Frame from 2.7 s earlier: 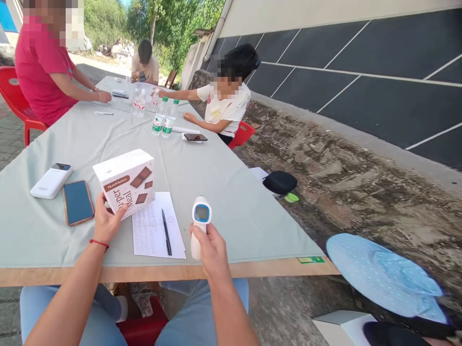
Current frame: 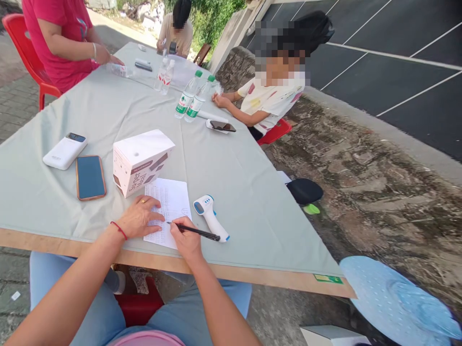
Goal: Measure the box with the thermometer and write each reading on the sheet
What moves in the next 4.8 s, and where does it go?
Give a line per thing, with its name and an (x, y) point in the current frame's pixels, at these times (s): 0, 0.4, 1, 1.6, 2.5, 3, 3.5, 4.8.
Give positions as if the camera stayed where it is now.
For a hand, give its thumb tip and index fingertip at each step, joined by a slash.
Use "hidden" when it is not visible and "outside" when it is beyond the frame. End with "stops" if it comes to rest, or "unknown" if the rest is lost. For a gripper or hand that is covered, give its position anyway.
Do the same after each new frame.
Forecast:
white and brown Super Meal box: (141, 162) (141, 162) (141, 162) (141, 162) (141, 162) (141, 162) (139, 159) (154, 175)
white and blue infrared thermometer: (210, 216) (210, 216) (210, 216) (210, 216) (210, 216) (210, 216) (210, 216) (206, 207)
left hand: (160, 228)/(163, 222) (160, 229)/(163, 222) (160, 229)/(163, 221) (160, 229)/(163, 221) (160, 229)/(164, 221) (160, 229)/(163, 221) (135, 185)/(111, 166) (146, 187)/(139, 173)
right hand: (173, 224)/(172, 227) (174, 224)/(173, 227) (174, 224)/(173, 227) (174, 224)/(174, 227) (177, 224)/(176, 227) (176, 224)/(175, 227) (188, 212)/(179, 200) (193, 210)/(187, 206)

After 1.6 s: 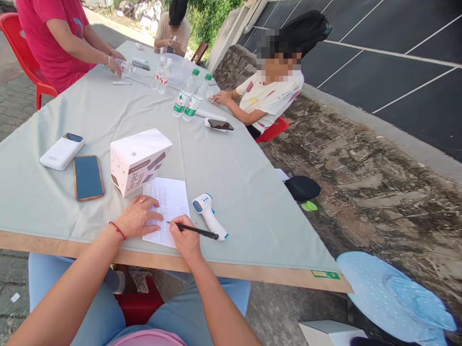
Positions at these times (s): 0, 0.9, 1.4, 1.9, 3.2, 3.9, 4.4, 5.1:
white and brown Super Meal box: (138, 161) (138, 161) (138, 161) (136, 158) (152, 174) (148, 170) stops
white and blue infrared thermometer: (209, 214) (209, 214) (209, 214) (209, 214) (204, 206) (180, 187) (181, 188) (185, 192)
black pen: (193, 229) (196, 230) (195, 229) (189, 224) hidden (246, 262) stops
left hand: (159, 228)/(162, 221) (159, 228)/(162, 221) (159, 228)/(162, 221) (133, 185)/(108, 166) (144, 187)/(137, 173) stops
right hand: (173, 223)/(173, 227) (176, 223)/(174, 226) (175, 223)/(174, 227) (187, 211)/(177, 200) (191, 209)/(185, 205) (165, 190)/(160, 201) (164, 191)/(160, 202) (166, 194)/(163, 204)

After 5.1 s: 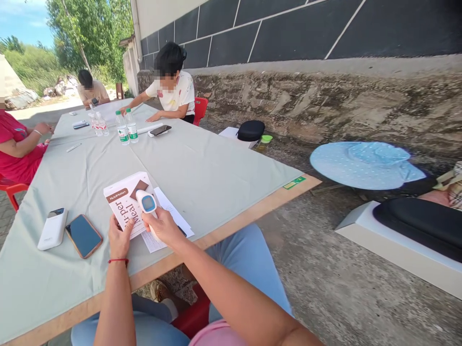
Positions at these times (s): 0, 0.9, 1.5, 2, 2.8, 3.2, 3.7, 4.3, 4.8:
white and brown Super Meal box: (130, 204) (105, 197) stops
white and blue infrared thermometer: (148, 207) (196, 210) (192, 211) (182, 200) (189, 203) stops
black pen: (182, 232) (182, 232) (182, 232) (182, 232) (184, 222) (181, 219) (177, 221) stops
left hand: (132, 218)/(123, 213) (113, 220)/(89, 218) (154, 234)/(150, 221) (153, 234)/(149, 222) (155, 234)/(157, 226) (156, 234)/(160, 231) (157, 237)/(161, 232) stops
right hand: (143, 215)/(147, 223) (192, 217)/(191, 222) (188, 217)/(188, 220) (185, 210)/(184, 201) (173, 218)/(172, 215) (169, 224)/(167, 222) (168, 226)/(170, 228) stops

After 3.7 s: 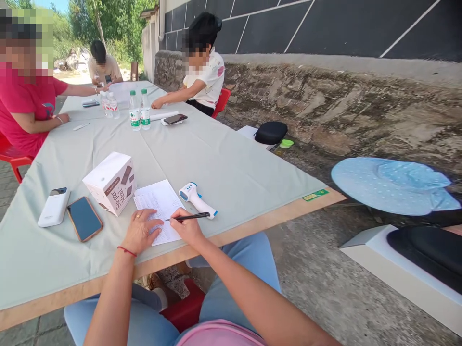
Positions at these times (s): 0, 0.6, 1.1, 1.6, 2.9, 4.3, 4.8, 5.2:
white and brown Super Meal box: (111, 183) (111, 183) (111, 183) (111, 183) (111, 183) (110, 183) (132, 195) (135, 197)
left hand: (157, 228)/(162, 223) (158, 228)/(163, 224) (158, 229)/(163, 224) (158, 229)/(163, 224) (158, 229)/(163, 224) (123, 201)/(98, 195) (117, 205)/(114, 198) (131, 209)/(122, 199)
right hand: (172, 219)/(174, 221) (170, 221)/(173, 223) (171, 221)/(173, 224) (171, 221)/(174, 224) (172, 221)/(174, 224) (181, 206)/(166, 198) unknown

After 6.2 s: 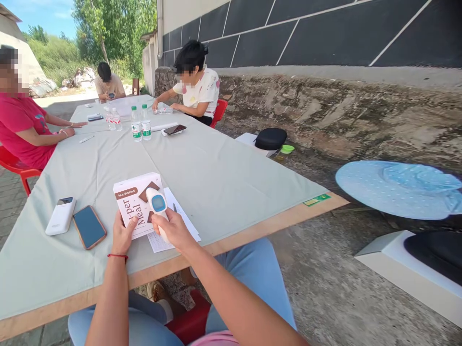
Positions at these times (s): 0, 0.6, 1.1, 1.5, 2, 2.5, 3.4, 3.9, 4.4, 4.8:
white and brown Super Meal box: (139, 205) (139, 204) (139, 204) (142, 205) (112, 196) (115, 194) (125, 198) stops
white and blue infrared thermometer: (158, 208) (158, 208) (172, 209) (183, 209) (210, 204) (195, 201) (209, 208) stops
black pen: (175, 209) (175, 209) (175, 209) (175, 209) (175, 209) (175, 209) (190, 232) (179, 248) (172, 245) (168, 247)
left hand: (136, 216)/(129, 209) (137, 217)/(129, 208) (136, 217)/(129, 208) (139, 217)/(131, 209) (122, 211)/(102, 209) (120, 218)/(108, 215) (168, 236)/(161, 220) (172, 238)/(165, 223) (171, 240)/(173, 237) (171, 240)/(175, 238)

